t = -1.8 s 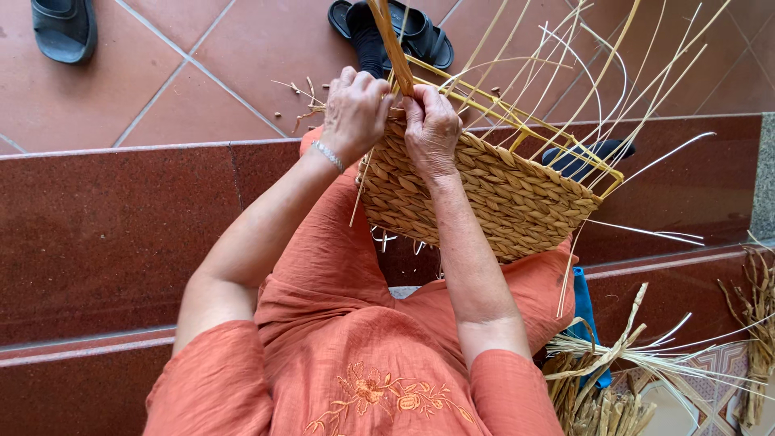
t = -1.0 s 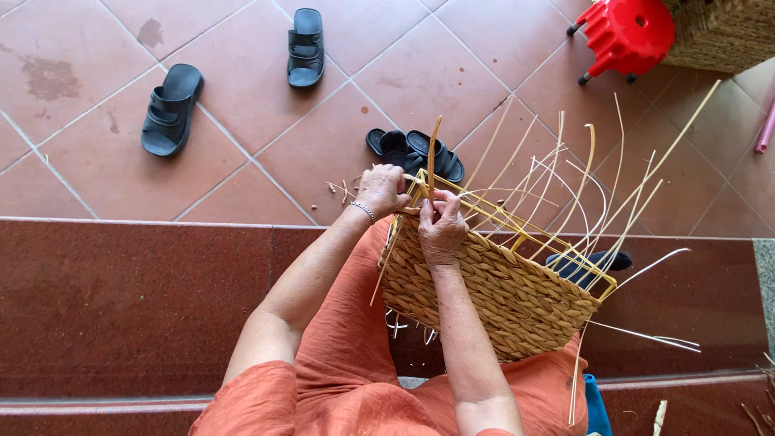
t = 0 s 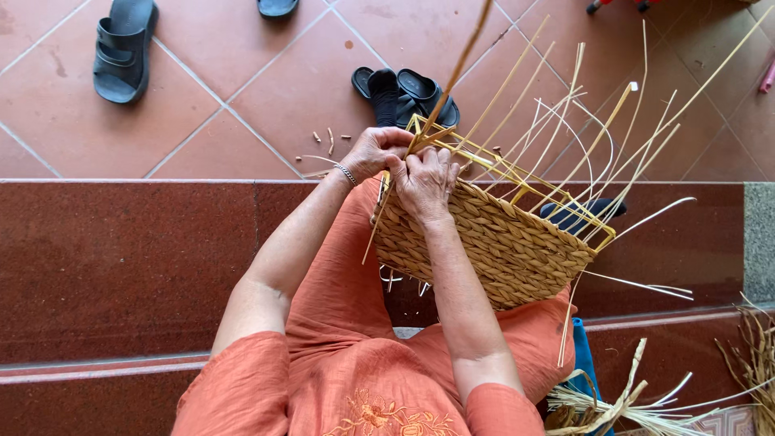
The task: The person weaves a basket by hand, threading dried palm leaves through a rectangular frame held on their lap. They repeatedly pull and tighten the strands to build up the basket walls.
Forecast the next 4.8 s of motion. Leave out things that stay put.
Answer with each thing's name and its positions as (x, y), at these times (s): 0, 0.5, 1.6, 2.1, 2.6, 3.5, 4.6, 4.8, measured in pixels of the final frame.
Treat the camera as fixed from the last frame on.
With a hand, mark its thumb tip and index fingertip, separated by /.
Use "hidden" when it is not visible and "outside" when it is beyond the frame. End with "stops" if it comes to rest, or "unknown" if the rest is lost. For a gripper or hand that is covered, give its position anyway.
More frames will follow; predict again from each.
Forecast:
twisted dried palm leaf strand: (458, 73) (477, 157) (330, 109) (310, 113) (368, 205) (366, 206) (327, 143) (326, 144)
left hand: (416, 151)/(423, 137) (403, 146)/(402, 132) (277, 75)/(302, 84) (323, 130)/(311, 116) (395, 163)/(395, 162) (403, 142)/(399, 140) (418, 127)/(427, 141) (411, 128)/(416, 133)
right hand: (387, 160)/(408, 165) (437, 158)/(446, 141) (408, 161)/(412, 140) (396, 136)/(399, 135) (429, 154)/(433, 138) (427, 163)/(427, 154) (430, 158)/(425, 142) (427, 153)/(429, 155)

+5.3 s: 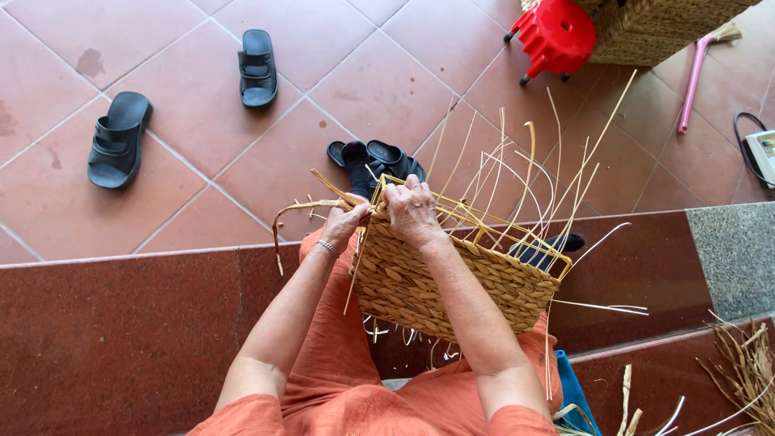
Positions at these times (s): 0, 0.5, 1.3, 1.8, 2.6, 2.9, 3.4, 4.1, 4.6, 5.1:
twisted dried palm leaf strand: (305, 205) (300, 215) (297, 242) (321, 224) (375, 136) (405, 183) (451, 256) (398, 247) (400, 257) (388, 251)
left hand: (373, 199)/(371, 195) (376, 200)/(373, 199) (372, 206)/(381, 200) (388, 203)/(389, 194) (391, 212)/(391, 200) (383, 212)/(386, 211) (379, 217)/(378, 212) (383, 222)/(382, 220) (385, 222)/(384, 219) (384, 203)/(379, 200)
right hand: (390, 202)/(390, 202) (368, 215)/(363, 202) (405, 257)/(414, 263) (404, 215)/(407, 204) (398, 205)/(398, 188) (407, 201)/(410, 198) (406, 235)/(407, 235) (397, 216)/(405, 200) (395, 217)/(403, 212) (402, 215)/(413, 222)

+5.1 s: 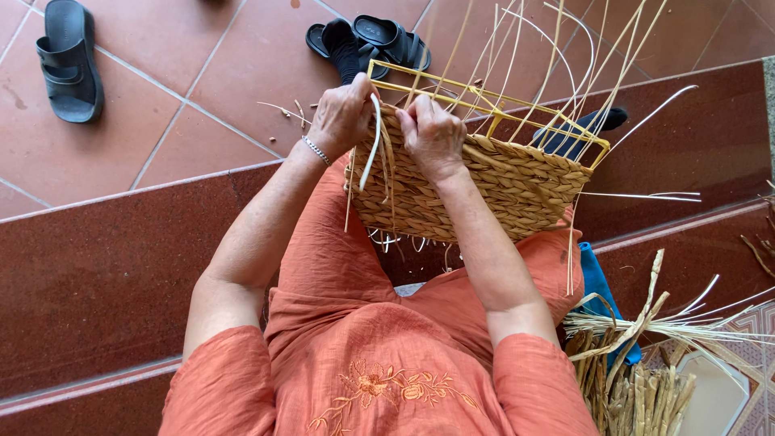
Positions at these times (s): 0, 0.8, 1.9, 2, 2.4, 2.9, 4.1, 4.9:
woven basket with yellow frame: (472, 170) (468, 165) (472, 167) (470, 168) (466, 169) (442, 173) (430, 163) (470, 170)
long dried palm leaf strand: hidden hidden hidden hidden hidden hidden (673, 240) (533, 198)
left hand: (376, 100)/(368, 96) (397, 99)/(401, 100) (398, 119)/(392, 111) (395, 114)/(390, 108) (402, 101)/(392, 98) (380, 98)/(375, 99) (370, 89)/(366, 85) (389, 125)/(383, 123)
right hand: (400, 112)/(413, 119) (396, 141)/(400, 140) (412, 110)/(425, 109) (411, 109)/(428, 110) (427, 127)/(442, 132) (457, 130)/(471, 147) (667, 254)/(673, 246) (426, 121)/(438, 121)

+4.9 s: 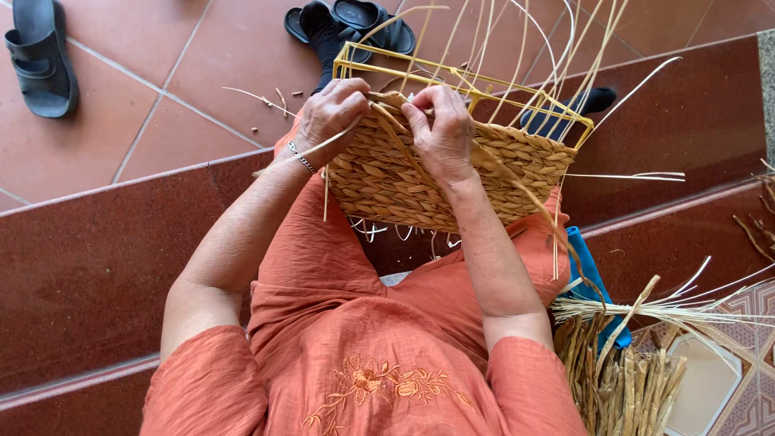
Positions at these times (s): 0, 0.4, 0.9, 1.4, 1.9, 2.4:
long dried palm leaf strand: (515, 182) (518, 167) (524, 174) (527, 169) (531, 177) (537, 176)
left hand: (366, 110)/(359, 108) (365, 117)/(364, 109) (376, 85)/(374, 56) (386, 93)/(398, 89) (402, 122)/(395, 103) (392, 107)/(387, 99)
right hand: (403, 104)/(415, 104) (381, 100)/(398, 103) (402, 106)/(411, 93) (404, 116)/(409, 111) (408, 91)/(416, 91) (411, 94)/(425, 98)

